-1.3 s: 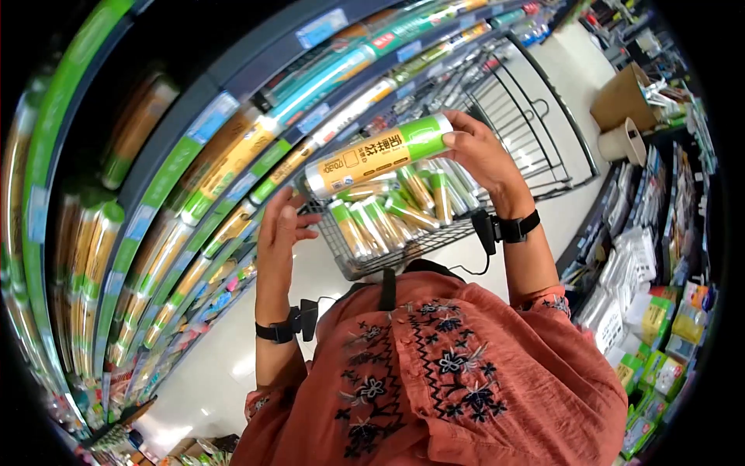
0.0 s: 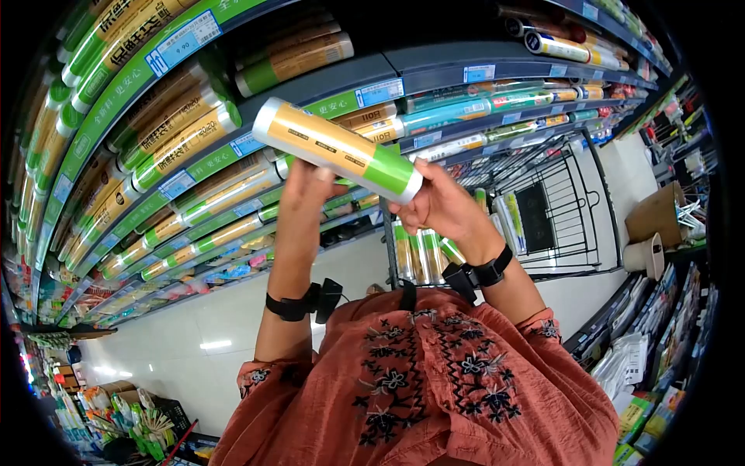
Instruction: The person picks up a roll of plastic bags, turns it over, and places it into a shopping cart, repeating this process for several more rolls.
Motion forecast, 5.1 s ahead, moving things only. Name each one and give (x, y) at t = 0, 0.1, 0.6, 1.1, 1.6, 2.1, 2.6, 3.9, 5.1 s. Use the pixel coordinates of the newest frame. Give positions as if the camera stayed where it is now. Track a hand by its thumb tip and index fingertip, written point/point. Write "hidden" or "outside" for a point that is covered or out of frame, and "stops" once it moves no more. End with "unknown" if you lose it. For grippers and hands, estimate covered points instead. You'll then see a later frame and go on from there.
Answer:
green and tan roll of plastic bags: (338, 149) (326, 150) (362, 182) (347, 158) (336, 160) (326, 140) (300, 81) (307, 74) (306, 81)
left hand: (322, 164)/(326, 145) (342, 170)/(340, 146) (337, 196)/(349, 171) (273, 183)/(289, 163) (256, 180)/(284, 168) (253, 166)/(265, 152) (251, 165)/(254, 151) (288, 115)/(255, 94) (279, 124)/(245, 104)
right hand: (423, 156)/(386, 178) (408, 166)/(369, 188) (408, 133)/(392, 102) (404, 121)/(402, 126) (403, 123)/(393, 127) (396, 115)/(391, 108) (358, 60)/(361, 47) (356, 71)/(367, 62) (365, 40)/(375, 34)

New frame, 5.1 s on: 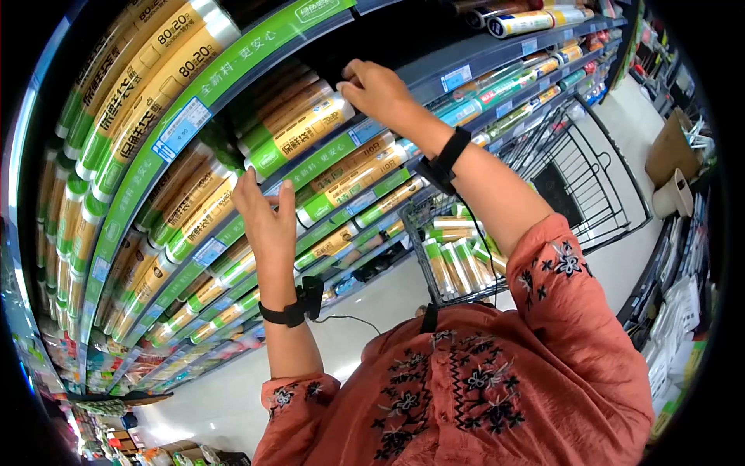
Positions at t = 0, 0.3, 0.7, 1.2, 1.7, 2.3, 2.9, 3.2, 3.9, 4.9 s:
left hand: (286, 182)/(252, 170) (294, 177)/(262, 155) (298, 184)/(269, 167) (291, 173)/(261, 154) (294, 176)/(262, 158) (295, 177)/(264, 159) (294, 173)/(262, 156) (294, 173)/(263, 157) (296, 175)/(262, 158) (281, 160)/(256, 145)
right hand: (340, 83)/(348, 75) (319, 90)/(326, 78) (321, 94)/(319, 78) (307, 89)/(316, 86) (311, 100)/(320, 91) (306, 94)/(316, 90) (303, 92)/(318, 95) (304, 78)/(316, 80) (303, 93)/(326, 87) (308, 86)/(324, 77)

